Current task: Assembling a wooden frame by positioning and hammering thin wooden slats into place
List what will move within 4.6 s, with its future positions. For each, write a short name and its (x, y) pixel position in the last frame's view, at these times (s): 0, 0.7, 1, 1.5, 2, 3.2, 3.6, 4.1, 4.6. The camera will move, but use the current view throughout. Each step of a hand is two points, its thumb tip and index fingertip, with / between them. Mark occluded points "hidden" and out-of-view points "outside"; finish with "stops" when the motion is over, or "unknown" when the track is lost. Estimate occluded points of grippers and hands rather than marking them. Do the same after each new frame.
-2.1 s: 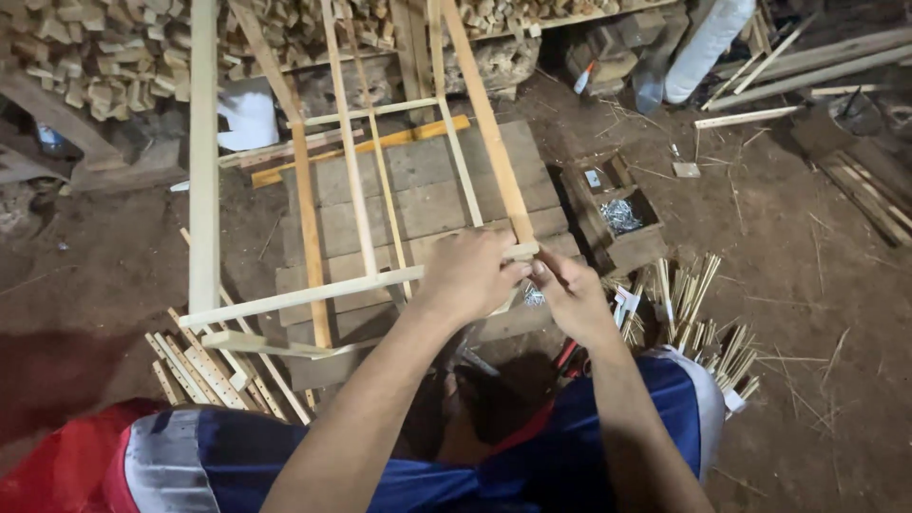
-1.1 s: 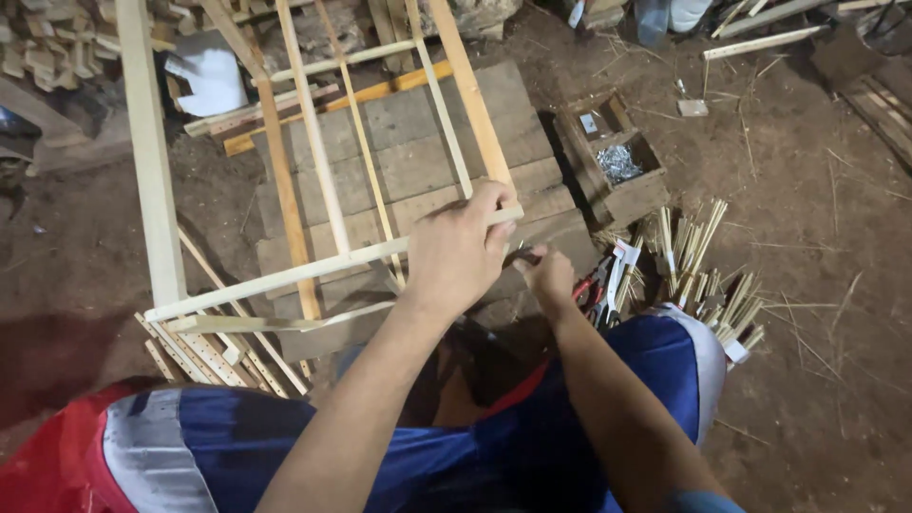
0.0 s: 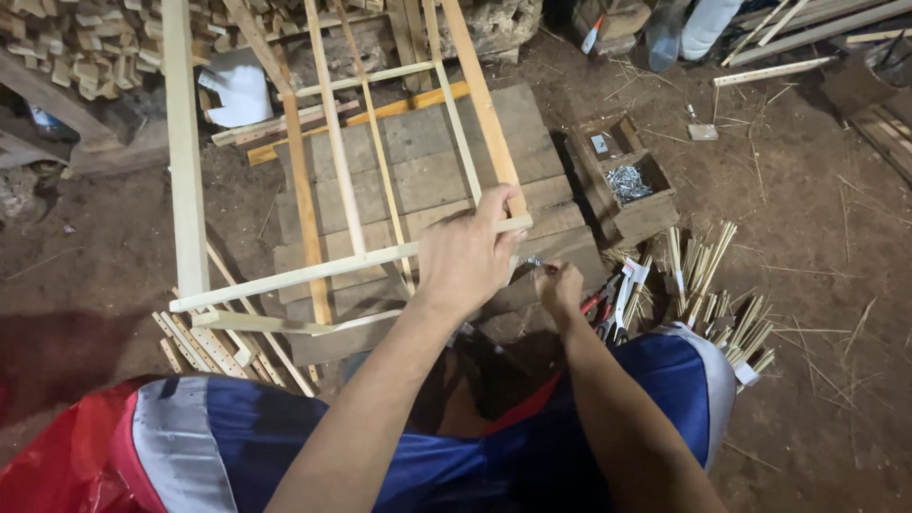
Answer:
hammer: (484, 339) (484, 339) (484, 339) (474, 332) (466, 333) (586, 209) (606, 201) (574, 203) (580, 196)
left hand: (519, 237)/(509, 197) (520, 234)/(513, 204) (522, 235)/(522, 237) (515, 216)/(518, 213) (517, 216)/(521, 213) (518, 214)/(523, 221) (519, 221)/(526, 218) (523, 224)/(500, 197) (521, 235)/(509, 199)
right hand: (540, 272)/(538, 271) (560, 229)/(564, 230) (545, 224)/(539, 227) (481, 331)/(489, 331) (465, 355)/(468, 352) (612, 282)/(607, 217) (615, 293)/(624, 219) (603, 279)/(594, 214) (606, 262)/(601, 204)

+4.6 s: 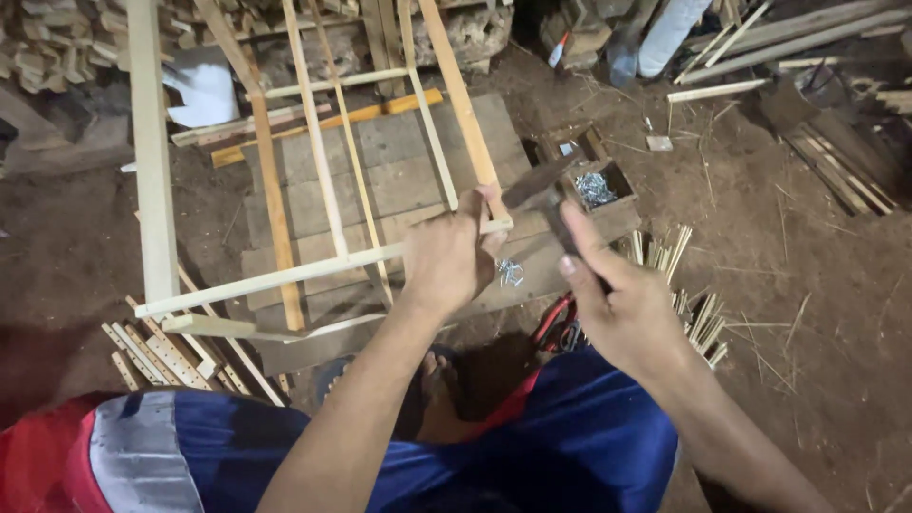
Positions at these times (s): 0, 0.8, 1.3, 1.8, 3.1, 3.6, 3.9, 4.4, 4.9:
wooden slat frame: (322, 162) (326, 182) (321, 181) (324, 169) (313, 163) (322, 166) (319, 163) (317, 172) (322, 172)
hammer: (550, 202) (458, 337) (443, 352) (443, 352) (440, 331) (458, 318) (475, 307) (524, 273) (528, 202)
left hand: (494, 243)/(482, 209) (488, 238)/(484, 201) (485, 240)/(480, 203) (486, 242)/(481, 201) (480, 221)/(479, 216) (484, 225)/(481, 221) (488, 222)/(485, 219) (486, 221)/(484, 217) (495, 218)/(487, 221)
right hand: (573, 265)/(568, 211) (474, 334)/(472, 315) (469, 304)/(471, 301) (506, 273)/(503, 274) (426, 334)/(446, 334) (426, 322)/(435, 325) (430, 315)/(432, 316) (544, 345)/(539, 288) (563, 282)/(561, 207)

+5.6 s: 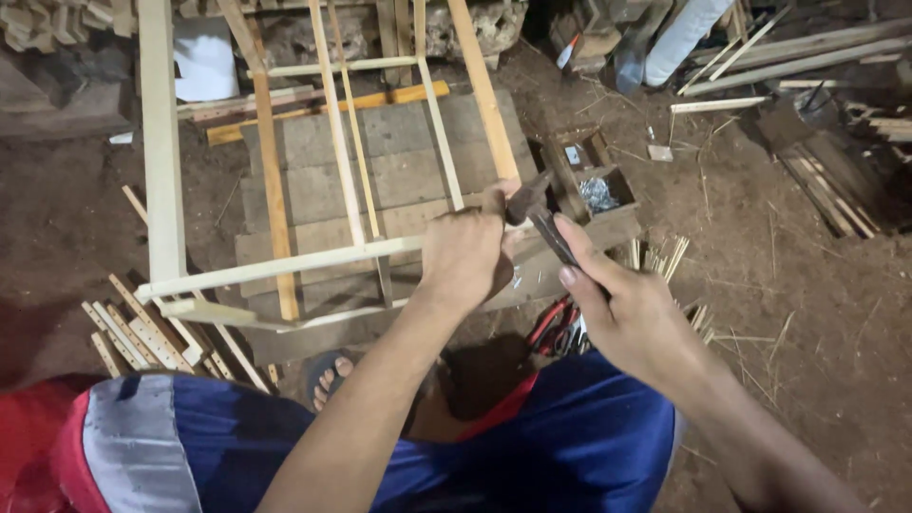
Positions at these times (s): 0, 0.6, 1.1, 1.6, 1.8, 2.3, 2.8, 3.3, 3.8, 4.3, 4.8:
wooden slat frame: (342, 157) (346, 157) (344, 149) (351, 160) (351, 161) (361, 167) stops
hammer: (542, 219) (577, 214) (552, 240) (532, 249) (532, 252) (517, 263) (520, 265) (523, 268) stops
left hand: (508, 227)/(494, 186) (512, 240)/(501, 196) (495, 231)/(495, 191) (389, 259)/(348, 196) (397, 247)/(366, 203) (391, 270)/(391, 212) (406, 263)/(402, 246) (417, 269)/(392, 209) (476, 315)/(469, 306) (461, 304)/(463, 302) (470, 307)/(473, 304)
right hand: (577, 281)/(565, 218) (591, 276)/(595, 219) (562, 258)/(559, 244) (519, 257)/(530, 246) (521, 264)/(531, 256) (510, 283)/(513, 274) (511, 279)/(508, 275) (507, 279)/(506, 275) (518, 288)/(520, 282) (464, 298)/(463, 291) (473, 297)/(468, 291)

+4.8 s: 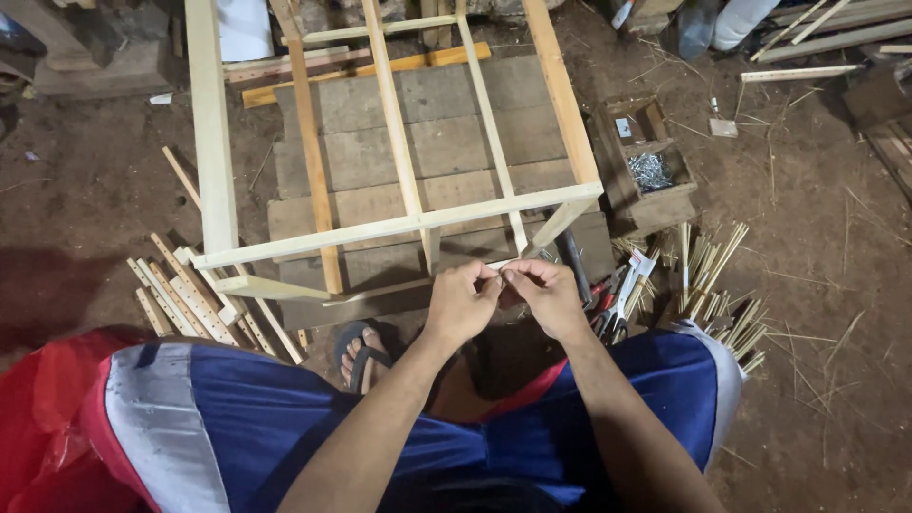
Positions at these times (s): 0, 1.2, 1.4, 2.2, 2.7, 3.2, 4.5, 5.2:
hammer: (571, 256) (572, 237) (570, 239) (564, 296) (456, 304) (456, 234) (422, 221) (415, 222)
left hand: (499, 285)/(503, 282) (528, 275)/(526, 276) (521, 277)/(521, 279) (473, 307)/(468, 311) (415, 327)/(421, 324) (379, 209)/(381, 208) (396, 220)/(400, 218) (405, 226)/(406, 224)
right hand: (503, 275)/(498, 269) (555, 250)/(556, 254) (561, 245)/(567, 243) (520, 290)/(527, 279) (444, 322)/(438, 337) (451, 247)/(445, 252) (487, 296)/(490, 212) (490, 294)/(482, 211)

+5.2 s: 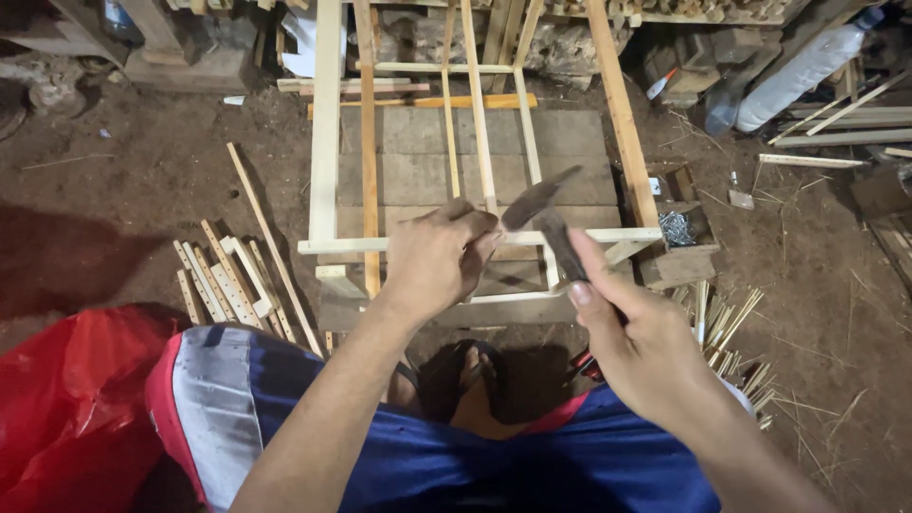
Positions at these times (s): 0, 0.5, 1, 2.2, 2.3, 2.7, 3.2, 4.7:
hammer: (550, 219) (543, 227) (569, 218) (555, 217) (553, 218) (650, 209) (651, 215) (511, 311)
left hand: (491, 233)/(490, 232) (487, 242)/(488, 231) (481, 246)/(472, 202) (477, 251)/(482, 224) (481, 251)/(482, 225) (479, 246)/(478, 202) (482, 245)/(484, 202) (298, 185)/(291, 211)
right hand: (578, 299)/(576, 226) (573, 298)/(567, 231) (586, 293)/(589, 220) (574, 303)/(575, 237) (569, 304)/(572, 236) (615, 314)/(665, 226) (614, 309)/(658, 231) (510, 329)/(522, 312)

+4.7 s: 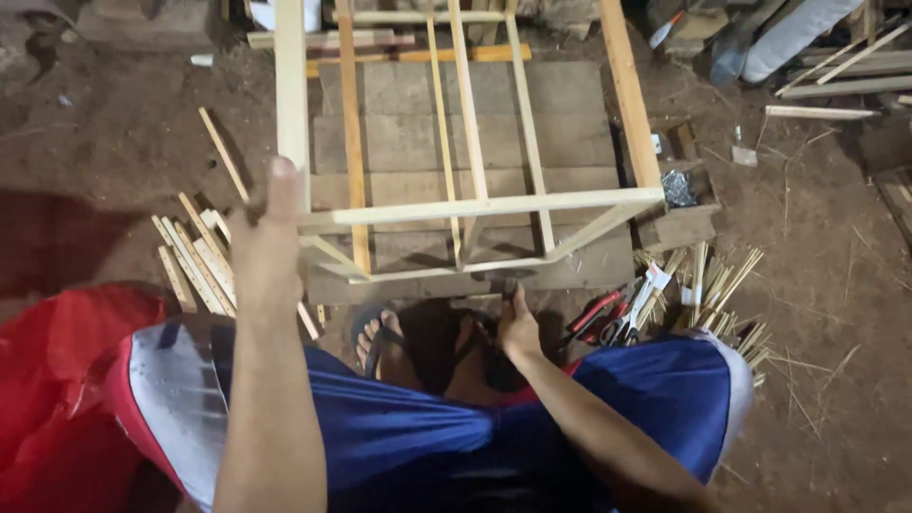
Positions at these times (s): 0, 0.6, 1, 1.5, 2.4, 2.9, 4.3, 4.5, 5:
wooden slat frame: (467, 125) (481, 125) (487, 133) (490, 137) (490, 137) (490, 137) (454, 138) stops
hammer: (507, 282) (505, 282) (453, 294) (438, 263) (442, 267) hidden (447, 284) (448, 277) (431, 285)
left hand: (275, 157)/(272, 185) (297, 174)/(324, 199) (320, 183)/(342, 206) (308, 241)/(298, 236) (486, 293)/(482, 286) (479, 285)/(480, 276) (315, 244)/(320, 242) (304, 244)/(313, 244) (274, 247)/(289, 243)
right hand: (507, 301)/(519, 283) (508, 302)/(517, 280) (457, 318)/(458, 298) (435, 284)/(446, 267) (535, 249)/(539, 248) (494, 277)/(495, 263) (445, 325)/(466, 310) (445, 310)/(459, 314) (434, 323)/(445, 341)

